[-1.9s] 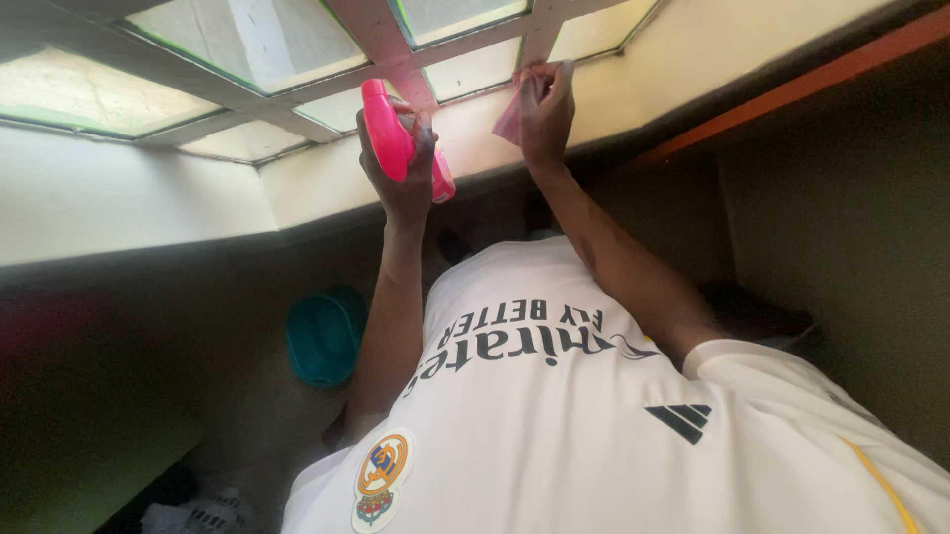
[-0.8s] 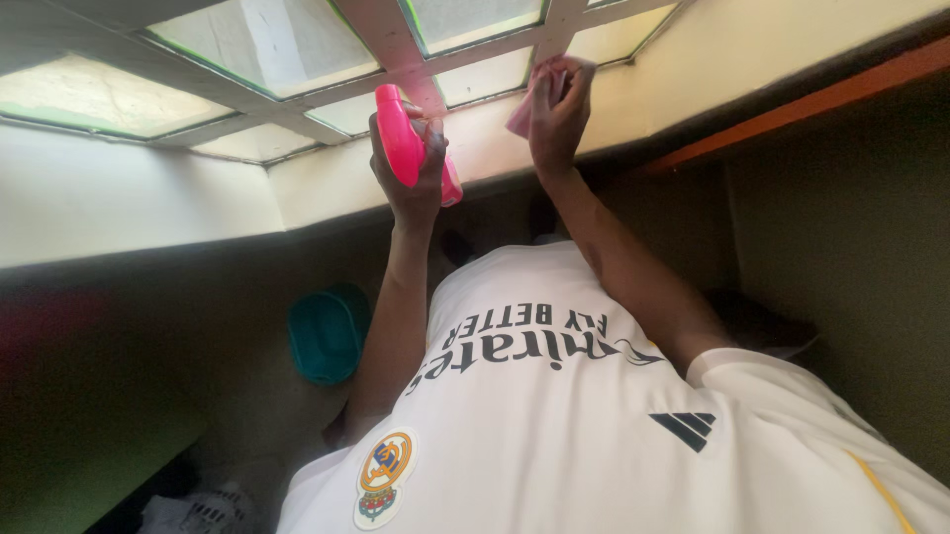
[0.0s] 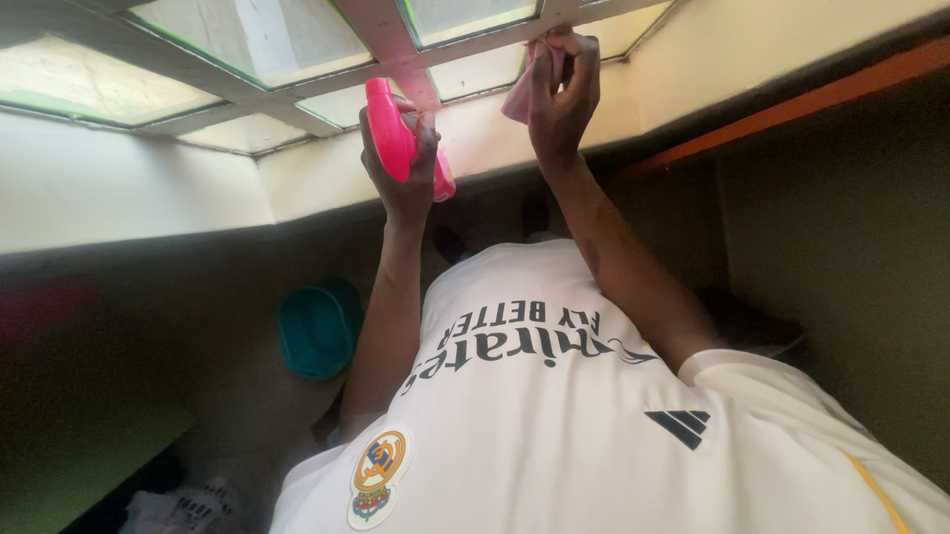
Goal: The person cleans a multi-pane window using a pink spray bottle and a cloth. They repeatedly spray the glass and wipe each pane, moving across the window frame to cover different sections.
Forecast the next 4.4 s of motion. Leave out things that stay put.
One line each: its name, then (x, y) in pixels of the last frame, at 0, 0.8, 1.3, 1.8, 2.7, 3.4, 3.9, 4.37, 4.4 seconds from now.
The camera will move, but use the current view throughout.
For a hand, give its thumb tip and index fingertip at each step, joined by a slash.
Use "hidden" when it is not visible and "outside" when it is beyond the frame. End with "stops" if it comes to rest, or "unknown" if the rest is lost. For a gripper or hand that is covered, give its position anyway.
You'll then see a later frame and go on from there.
pink-purple cloth: (528, 86) (525, 102) (523, 107) (522, 100) (515, 104) (516, 86) (515, 91) (512, 98) (512, 103)

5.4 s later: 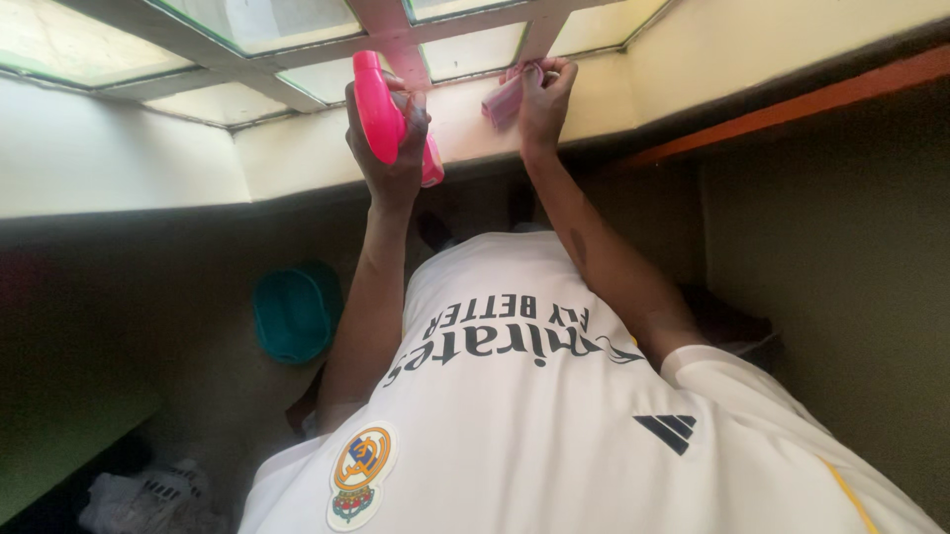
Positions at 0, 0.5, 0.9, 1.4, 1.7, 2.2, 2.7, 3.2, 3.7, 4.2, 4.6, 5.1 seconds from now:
pink-purple cloth: (508, 96) (545, 87) (539, 92) (537, 99) (535, 99) (532, 99) (542, 90) (565, 85) (566, 85) (512, 85) (517, 83) (520, 90)
right hand: (532, 57)/(543, 61) (575, 65)/(591, 58) (571, 74)/(580, 64) (566, 70)/(571, 59) (568, 75)/(569, 75) (567, 69)/(565, 70) (571, 69)/(571, 66) (583, 67)/(582, 60) (580, 72)/(576, 67) (533, 67)/(535, 65) (538, 55)/(542, 53) (543, 44)/(547, 52)

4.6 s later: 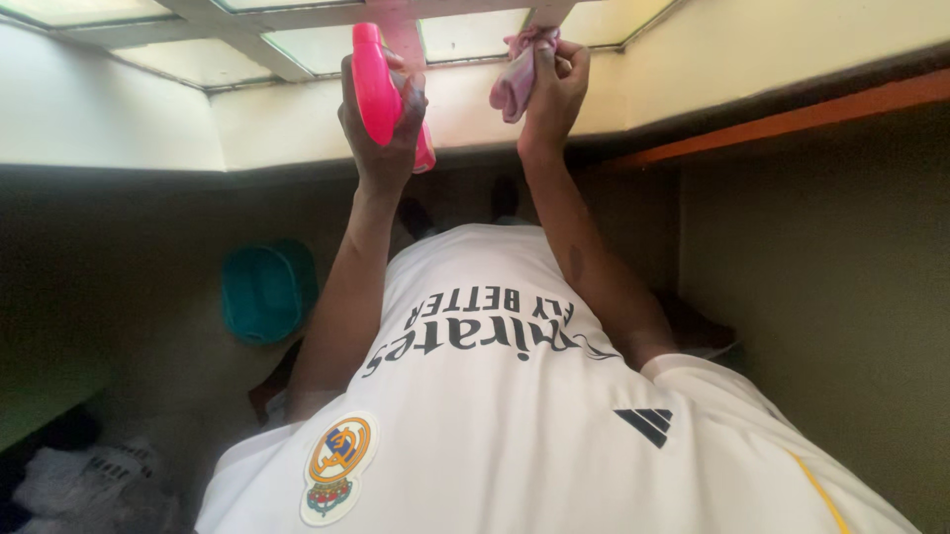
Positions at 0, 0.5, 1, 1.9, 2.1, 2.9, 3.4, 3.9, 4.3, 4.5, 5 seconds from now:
pink spray bottle: (387, 101) (387, 100) (379, 108) (353, 102) (349, 104) (336, 119) (343, 108) (351, 107) (351, 108) (351, 107) (346, 102)
pink-purple cloth: (517, 77) (518, 84) (538, 78) (437, 72) (505, 61) (422, 81) (441, 49) (432, 44) (467, 20) (454, 38) (454, 41)
left hand: (419, 83)/(395, 66) (417, 80)/(393, 65) (403, 85)/(380, 70) (384, 85)/(357, 62) (380, 83)/(351, 57) (369, 91)/(342, 75) (368, 90)/(348, 64) (380, 93)/(356, 62) (384, 100)/(361, 69) (382, 97)/(357, 62) (383, 93)/(356, 60)
right hand: (540, 51)/(544, 50) (546, 41)/(548, 49) (556, 54)/(564, 48) (460, 46)/(473, 48) (518, 27)/(532, 35) (434, 64)/(449, 62) (464, 25)/(472, 25) (458, 20)/(470, 16) (471, 13)/(488, 12) (470, 9)/(485, 6) (459, 29)/(475, 21)

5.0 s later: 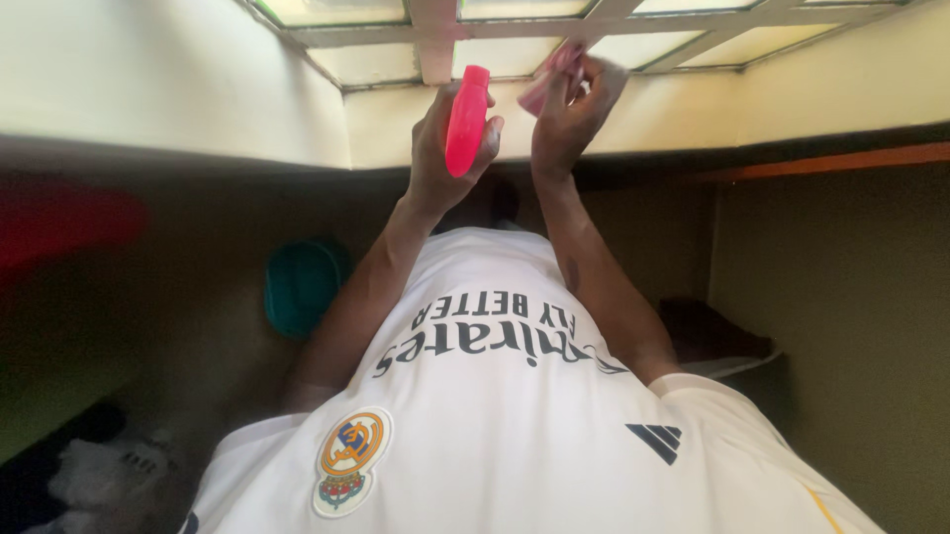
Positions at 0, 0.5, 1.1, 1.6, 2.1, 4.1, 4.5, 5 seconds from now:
pink spray bottle: (465, 128) (471, 133) (475, 130) (472, 132) (468, 135) hidden (761, 131) (800, 120)
pink-purple cloth: (549, 80) (551, 93) (526, 113) (561, 107) (566, 112) (528, 124) (527, 113) (527, 133)
right hand: (557, 71)/(572, 65) (559, 83)/(570, 83) (548, 76)/(568, 80) (576, 84)/(592, 95) (577, 91)/(589, 99) (532, 121)/(537, 118) (528, 113)/(533, 107) (538, 100)/(552, 98)

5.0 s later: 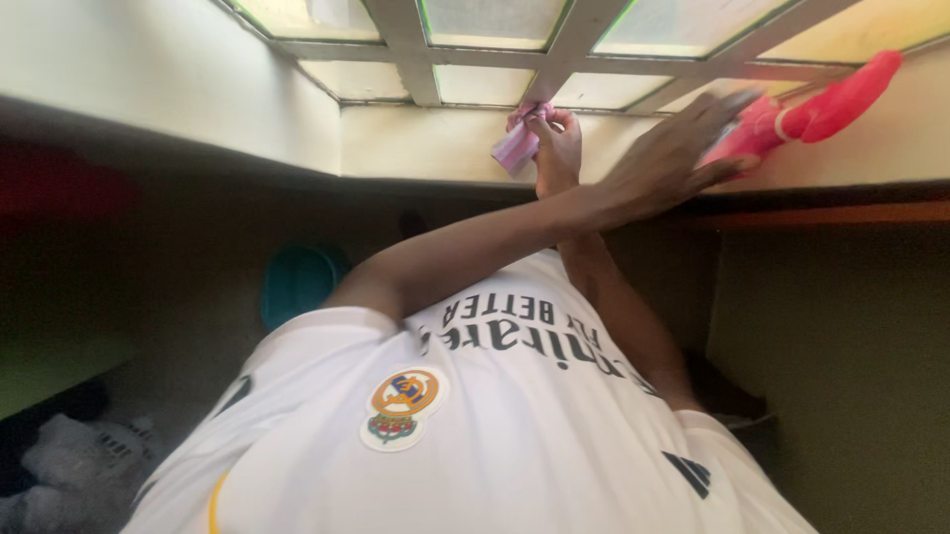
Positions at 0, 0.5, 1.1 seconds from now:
pink spray bottle: (779, 126) (755, 90) (755, 90)
pink-purple cloth: (520, 141) (504, 107) (478, 91)
left hand: (737, 170)/(741, 95) (406, 190)/(413, 198) (409, 160)/(414, 153)
right hand: (530, 109)/(544, 107) (525, 80)/(534, 79) (476, 78)/(484, 73)

